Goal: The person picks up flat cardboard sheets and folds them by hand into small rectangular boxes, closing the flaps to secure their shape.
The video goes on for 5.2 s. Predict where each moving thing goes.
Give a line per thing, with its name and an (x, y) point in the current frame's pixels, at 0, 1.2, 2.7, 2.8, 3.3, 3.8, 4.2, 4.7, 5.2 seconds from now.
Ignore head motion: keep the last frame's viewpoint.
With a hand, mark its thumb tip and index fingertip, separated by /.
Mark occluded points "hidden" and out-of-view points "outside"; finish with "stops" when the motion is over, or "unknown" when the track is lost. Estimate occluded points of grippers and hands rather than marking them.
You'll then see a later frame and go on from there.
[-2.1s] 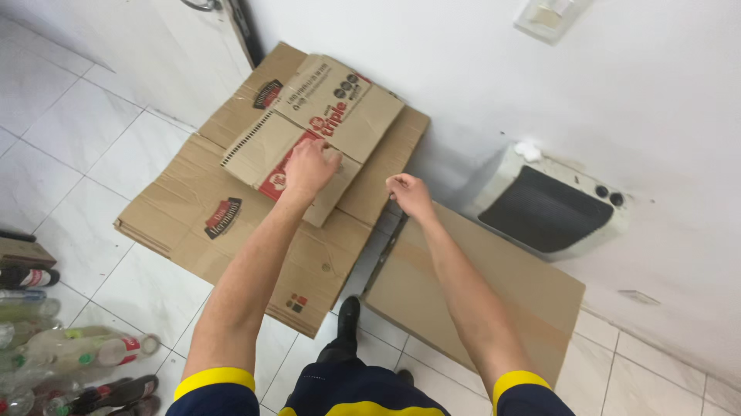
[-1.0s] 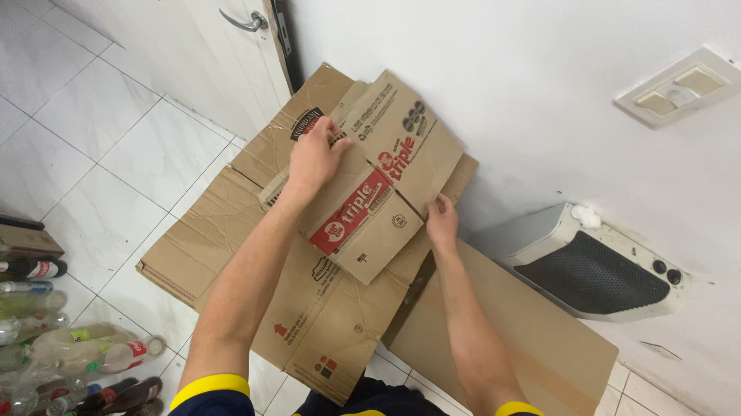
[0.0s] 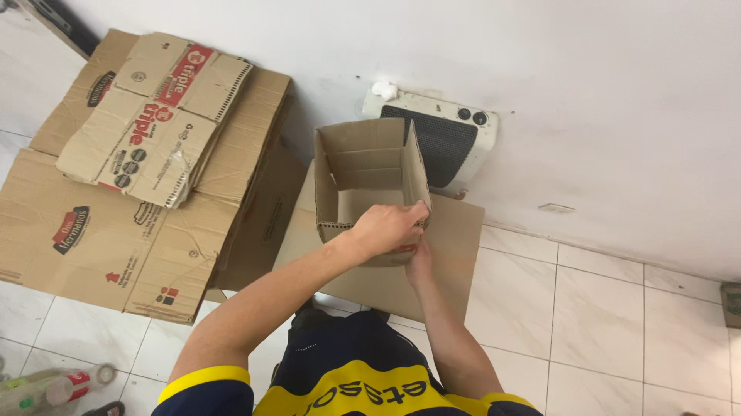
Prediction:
small cardboard box with red 'triple' print: (370, 187) (382, 198) (381, 208) (381, 208) (386, 214) (387, 209) (386, 213) (389, 208) (390, 216)
left hand: (417, 231)/(418, 215) (385, 222)/(387, 171) (341, 183)/(350, 163) (342, 183)/(354, 173) (344, 230)/(356, 210) (371, 226)/(381, 192) (362, 201)/(369, 185) (375, 211)/(358, 172) (364, 176)/(351, 180)
right hand: (417, 233)/(408, 227) (421, 232)/(433, 219) (369, 215)/(374, 191) (359, 231)/(367, 197) (372, 246)/(371, 223) (376, 242)/(381, 223) (369, 239)/(375, 213) (397, 209)/(406, 201) (440, 200)/(443, 205)

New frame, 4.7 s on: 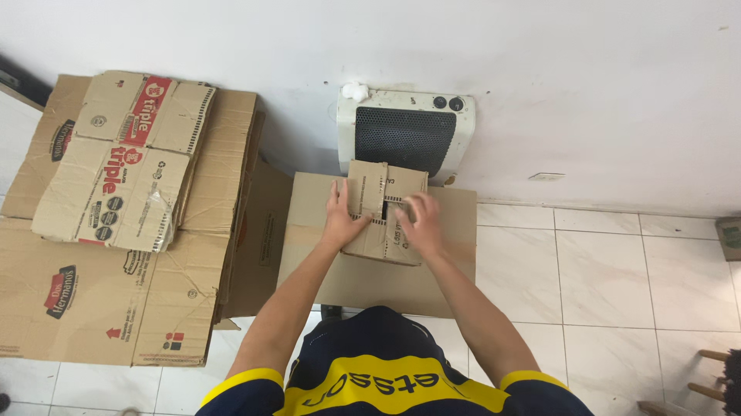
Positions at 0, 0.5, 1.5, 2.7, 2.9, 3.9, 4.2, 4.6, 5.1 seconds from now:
left hand: (371, 215)/(347, 179) (354, 182)/(342, 187) (358, 246)/(366, 214) (351, 210)/(322, 186) (351, 223)/(336, 207) (347, 253)/(353, 233) (363, 240)/(358, 226) (366, 240)/(373, 209) (370, 242)/(362, 228)
right hand: (393, 210)/(400, 200) (434, 194)/(437, 198) (403, 247)/(426, 240) (404, 249)/(403, 241) (403, 228)/(398, 214) (375, 259)/(365, 233) (379, 267)/(376, 253) (376, 265)/(378, 251) (371, 255)/(372, 228)

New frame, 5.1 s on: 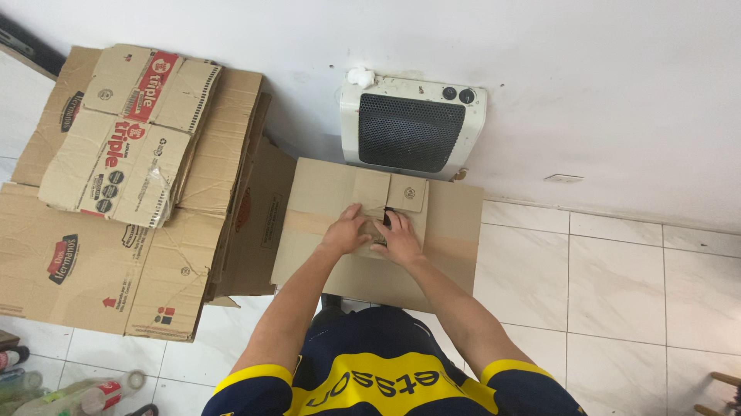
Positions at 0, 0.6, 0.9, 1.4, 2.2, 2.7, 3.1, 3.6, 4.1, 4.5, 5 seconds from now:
small cardboard box with red 'triple' print: (388, 214) (389, 214) (391, 216) (392, 213) (435, 237) (512, 290) (643, 309) (613, 216) (525, 214) (504, 210) (495, 204)
left hand: (371, 233)/(365, 218) (358, 227)/(340, 218) (355, 228)/(347, 223) (344, 226)/(329, 240) (391, 241)/(359, 219) (436, 260)/(413, 228) (507, 289)/(488, 254) (501, 254)/(486, 234) (461, 253)/(452, 236) (453, 250)/(442, 233) (452, 243)/(435, 232)
right hand: (371, 246)/(374, 219) (409, 216)/(427, 206) (416, 217)/(429, 216) (409, 222)/(430, 205) (441, 238)/(455, 242) (495, 284)/(504, 290) (575, 319)/(579, 318) (561, 263)/(568, 255) (506, 261)/(511, 252) (491, 255)/(497, 243) (484, 251)/(486, 238)

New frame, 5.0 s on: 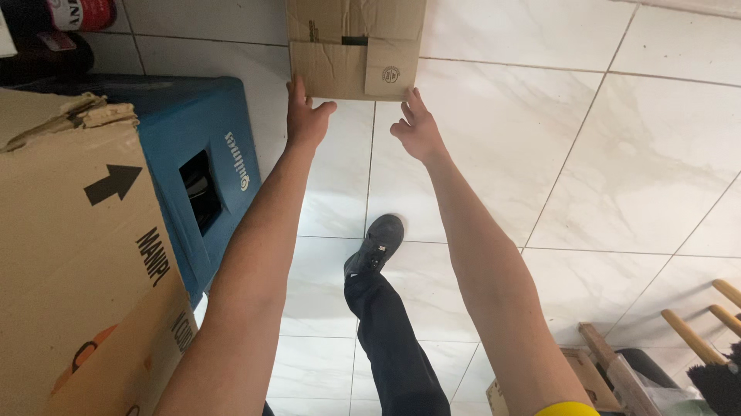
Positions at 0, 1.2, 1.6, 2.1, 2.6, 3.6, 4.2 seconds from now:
small cardboard box with red 'triple' print: (354, 44) (312, 109) stops
left hand: (332, 103)/(297, 74) outside outside outside unknown
right hand: (395, 130)/(408, 88) (345, 410)/(344, 396) outside outside unknown

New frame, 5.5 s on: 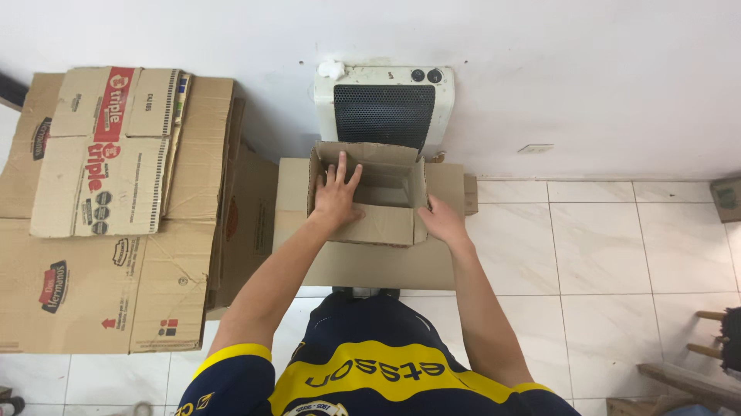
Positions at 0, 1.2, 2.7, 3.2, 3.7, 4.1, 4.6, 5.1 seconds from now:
small cardboard box with red 'triple' print and tape scrap: (368, 194) (371, 201) (379, 199) (377, 197) (375, 198) (379, 198) stops
left hand: (364, 215)/(359, 167) (316, 205)/(329, 190) (362, 199)/(349, 185) (365, 190)/(358, 177) (360, 237)/(360, 196) (358, 221)/(345, 214) (350, 215)/(337, 199) (355, 194)/(335, 182)
right hand: (421, 208)/(430, 196) (401, 187)/(395, 164) (376, 229)/(367, 214) (367, 221)/(367, 205) (369, 218)/(367, 204) (366, 215)/(366, 195) (364, 212)/(374, 189) (422, 189)/(437, 190)

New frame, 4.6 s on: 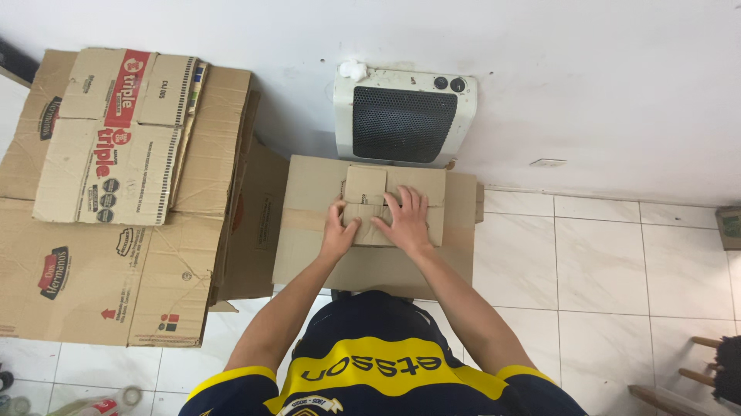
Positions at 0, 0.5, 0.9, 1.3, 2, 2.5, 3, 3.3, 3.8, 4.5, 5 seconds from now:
left hand: (361, 220)/(348, 202) (367, 198)/(347, 184) (348, 206)/(344, 194) (355, 238)/(340, 208) (364, 210)/(373, 176) (359, 214)/(361, 189) (335, 220)/(337, 188) (337, 220)/(348, 207) (360, 225)/(357, 214) (376, 233)/(372, 221) (364, 226)/(347, 201)
right hand: (375, 218)/(387, 194) (436, 199)/(449, 200) (466, 205)/(451, 197) (428, 241)/(446, 226) (444, 232)/(451, 222) (415, 236)/(409, 224) (394, 215)/(388, 197) (372, 250)/(371, 213) (384, 251)/(376, 236) (384, 246)/(382, 222) (400, 232)/(415, 214)

